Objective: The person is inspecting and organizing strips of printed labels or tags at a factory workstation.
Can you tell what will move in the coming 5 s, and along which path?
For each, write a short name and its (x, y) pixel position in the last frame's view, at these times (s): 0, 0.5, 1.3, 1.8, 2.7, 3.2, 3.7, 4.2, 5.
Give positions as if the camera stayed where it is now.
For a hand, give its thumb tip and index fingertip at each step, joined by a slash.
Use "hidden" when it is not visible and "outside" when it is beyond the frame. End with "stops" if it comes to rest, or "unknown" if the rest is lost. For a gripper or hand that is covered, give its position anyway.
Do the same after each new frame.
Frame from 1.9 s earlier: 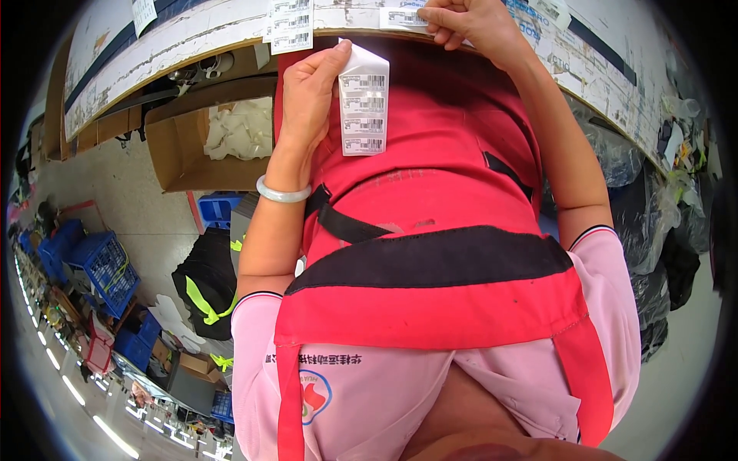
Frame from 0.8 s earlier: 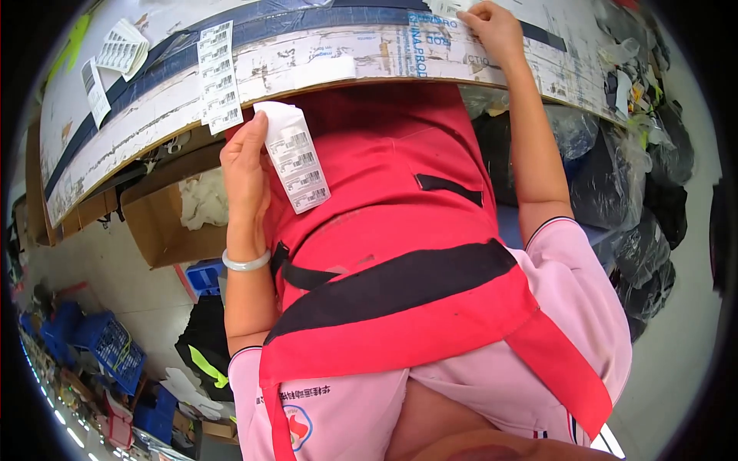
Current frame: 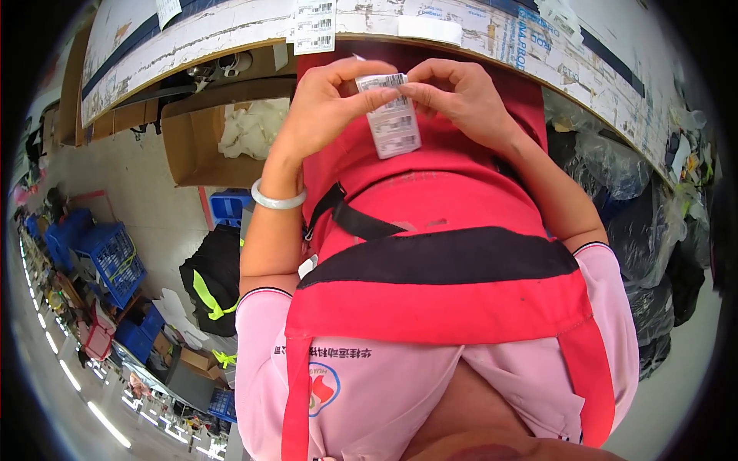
small barcode label: (381, 83) (417, 38) (423, 26) (419, 26) hidden hidden hidden hidden hidden
small barcode label: (389, 106) (394, 106) (388, 105) (387, 103) (385, 107) (381, 88) (430, 28) (424, 25) (421, 26)
small barcode label: (393, 124) (397, 127) (393, 124) (392, 123) (393, 126) (395, 107) (387, 131) stops
small barcode label: (399, 143) (400, 145) (397, 143) (396, 142) (399, 143) (397, 127) (390, 152) stops
left hand: (387, 88)/(390, 69) (384, 67)/(395, 82) (373, 56)/(388, 68) (370, 54)/(389, 65) (376, 91)/(386, 80) (390, 99)/(396, 94) (365, 64)/(391, 88) (375, 69)/(392, 88) (376, 70)/(393, 88)
right hand: (407, 92)/(408, 96) (437, 41)/(432, 42) (443, 20)/(446, 26) (438, 20)/(440, 27) (501, 30)/(499, 27) (408, 83)/(408, 86) (450, 24)/(450, 29) (443, 21)/(446, 26) (441, 21)/(442, 27)

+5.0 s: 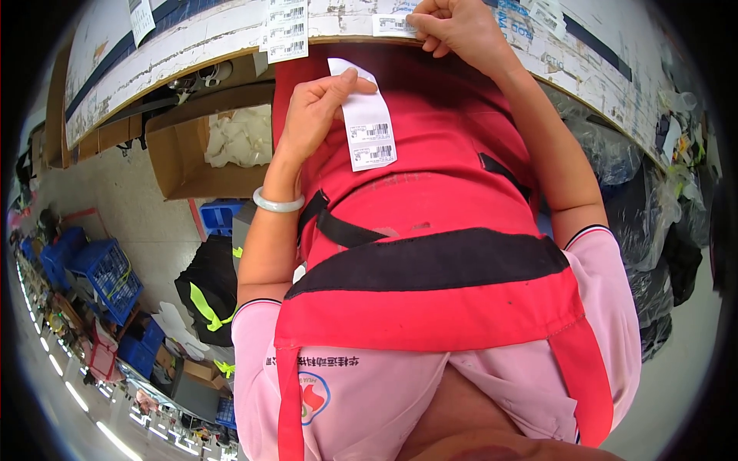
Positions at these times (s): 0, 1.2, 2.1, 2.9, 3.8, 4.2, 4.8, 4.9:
barcode label backing strip: (366, 115) (358, 86) (359, 107) (362, 109) (360, 106) (350, 81) (362, 105) (362, 105)
small barcode label: (369, 133) (365, 95) (398, 23) (392, 24) hidden hidden hidden hidden
small barcode label: (372, 154) (380, 118) (371, 144) (374, 143) (377, 130) (364, 99) (404, 30) (405, 23)
left hand: (351, 73)/(370, 90) (368, 106)/(374, 94) (350, 82)/(367, 96) (352, 87)/(368, 98) (365, 102)/(371, 92) (370, 106)/(375, 97) (354, 89)/(376, 106) (358, 93)/(377, 109)
right hand: (416, 17)/(417, 23) (389, 98)/(389, 105) (419, 15)/(422, 21) (413, 16)/(416, 24) (481, 29)/(480, 29) (392, 96)/(392, 101) (426, 26)/(427, 28) (426, 14)/(429, 22)

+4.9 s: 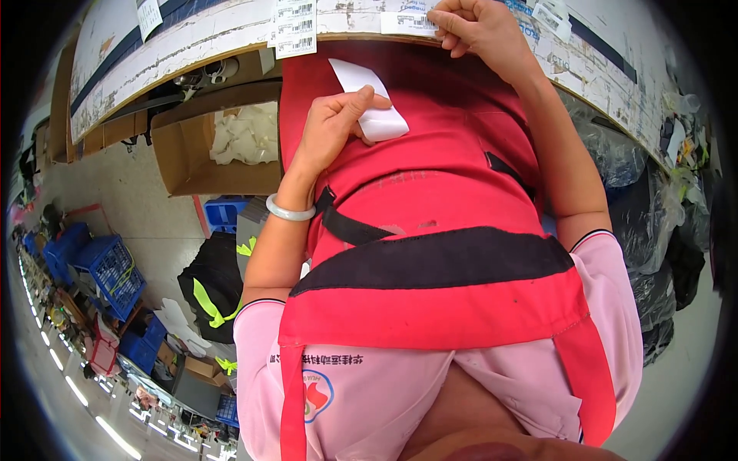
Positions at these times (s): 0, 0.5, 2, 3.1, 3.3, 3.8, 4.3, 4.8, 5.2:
barcode label backing strip: (370, 101) (372, 103) (368, 104) (239, 152) hidden hidden hidden hidden hidden
small barcode label: (414, 21) (404, 20) (548, 17) (553, 21) stops
blank white paper strip: (415, 25) (415, 25) (415, 25) (425, 24) (433, 17) (436, 23) (473, 34) stops
left hand: (366, 89)/(385, 106) (372, 92)/(386, 105) (366, 98)/(380, 105) (227, 146)/(229, 142) (219, 160)/(212, 156) (273, 124)/(274, 116) (279, 110)/(281, 102) (275, 77)/(281, 69) (285, 79)/(302, 76)
right hand: (435, 12)/(437, 21) (427, 13)/(429, 19) (559, 24)/(562, 31) (456, 48)/(460, 40) (456, 45)/(460, 37) (465, 40)/(468, 32) (495, 54)/(501, 43) (330, 63)/(328, 43) (314, 50)/(314, 45)

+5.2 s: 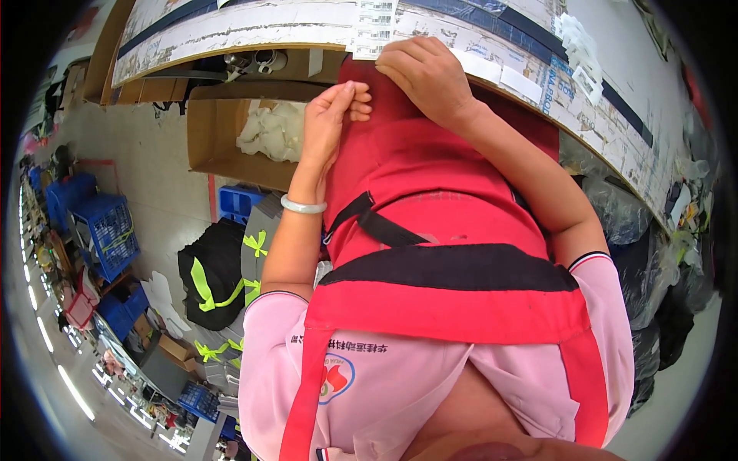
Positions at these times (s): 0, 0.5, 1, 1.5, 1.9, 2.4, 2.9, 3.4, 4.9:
barcode label backing strip: (374, 23) (371, 31) (402, 126) (411, 130) (412, 133) (419, 134) (428, 125) (413, 118) (419, 125)
small barcode label: hidden hidden (413, 82) (430, 92) (432, 98) (445, 101) (532, 68) (518, 80) (514, 78)
small barcode label: hidden hidden (402, 103) hidden hidden hidden (450, 99) (430, 82) (436, 91)
small barcode label: hidden hidden (408, 123) (414, 126) (419, 128) (427, 131) (438, 116) (424, 102) (429, 110)
small barcode label: hidden hidden (401, 142) (407, 143) (409, 146) (418, 142) (427, 131) (416, 121) (421, 128)
left hand: (348, 84)/(363, 85) (354, 73)/(375, 88) (424, 104)/(427, 104) (432, 102)/(433, 99) (434, 106)/(436, 102) (446, 110)/(441, 101) (439, 100)/(444, 98) (418, 81)/(422, 79) (425, 89)/(429, 89)
right hand: (385, 64)/(386, 60) (395, 72)/(390, 68) (438, 81)/(435, 81) (457, 99)/(444, 100) (457, 107)/(444, 107) (466, 105)/(453, 106) (545, 77)/(540, 74) (532, 80)/(530, 86) (526, 78)/(524, 83)

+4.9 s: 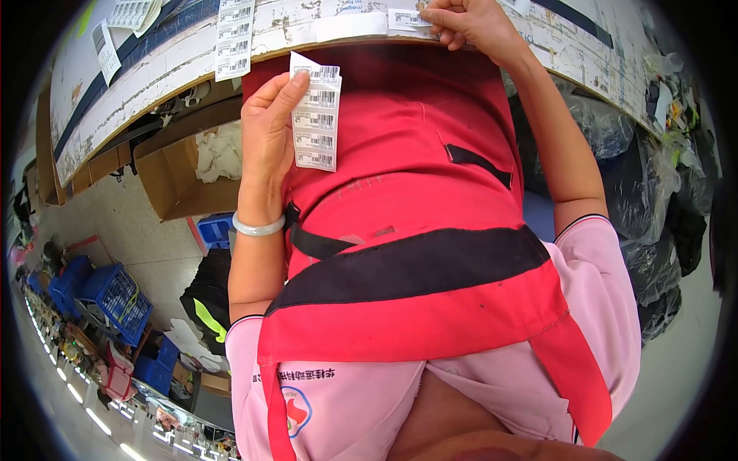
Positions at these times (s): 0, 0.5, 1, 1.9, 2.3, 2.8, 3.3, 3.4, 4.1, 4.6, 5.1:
barcode label backing strip: (316, 115) (319, 115) (316, 114) (312, 118) (319, 112) (320, 111) (321, 110) (323, 109) (322, 107) (318, 119) (338, 114)
small barcode label: (411, 18) (415, 16) outside outside outside outside outside outside hidden hidden hidden
small barcode label: (317, 74) (321, 74) (321, 71) (292, 106) (337, 21) (335, 25) (331, 27) (334, 25) outside outside outside
small barcode label: (317, 97) (322, 96) (319, 94) (307, 119) (307, 98) (311, 98) (312, 94) (316, 94) (313, 91) (301, 98) (318, 88)
small barcode label: (315, 120) (318, 118) (317, 117) (316, 137) (319, 114) (321, 113) (321, 111) (323, 110) (324, 110) (316, 115) (335, 103)
left hand: (302, 79)/(309, 74) (304, 80)/(311, 77) (298, 79)/(306, 74) (287, 70)/(305, 79) (286, 68)/(306, 69) (290, 68)/(308, 70) (291, 66)/(309, 69) (292, 66)/(310, 69) (274, 68)/(295, 72) (315, 94)/(315, 63) (322, 86)/(332, 87)
right hand: (426, 13)/(428, 20) (434, 9)/(434, 16) (511, 1)/(524, 1) (335, 88)/(331, 83) (369, 8)/(373, 15) (364, 12)/(369, 18) (360, 13)/(366, 21) (366, 11)/(371, 20) outside (332, 96)/(337, 99) (339, 69)/(338, 64)

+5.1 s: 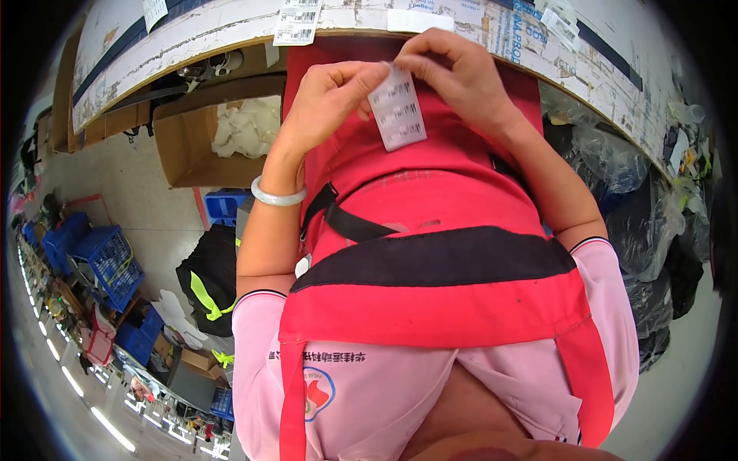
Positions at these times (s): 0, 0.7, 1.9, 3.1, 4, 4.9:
barcode label backing strip: (394, 104) (373, 104) stops
small barcode label: (390, 73) (415, 18) (410, 19) (561, 26) stops
small barcode label: (392, 93) (371, 100) (372, 98) (375, 88) (417, 19) (410, 21)
left hand: (384, 73)/(390, 77) (353, 49)/(373, 59) (356, 53)/(375, 61) (364, 76)/(373, 63) (359, 65)/(374, 77) (364, 70)/(377, 78)
right hand: (406, 60)/(404, 56) (435, 11)/(437, 17) (431, 13)/(434, 19) (414, 87)/(415, 90) (438, 14)/(439, 20) (431, 14)/(434, 21)

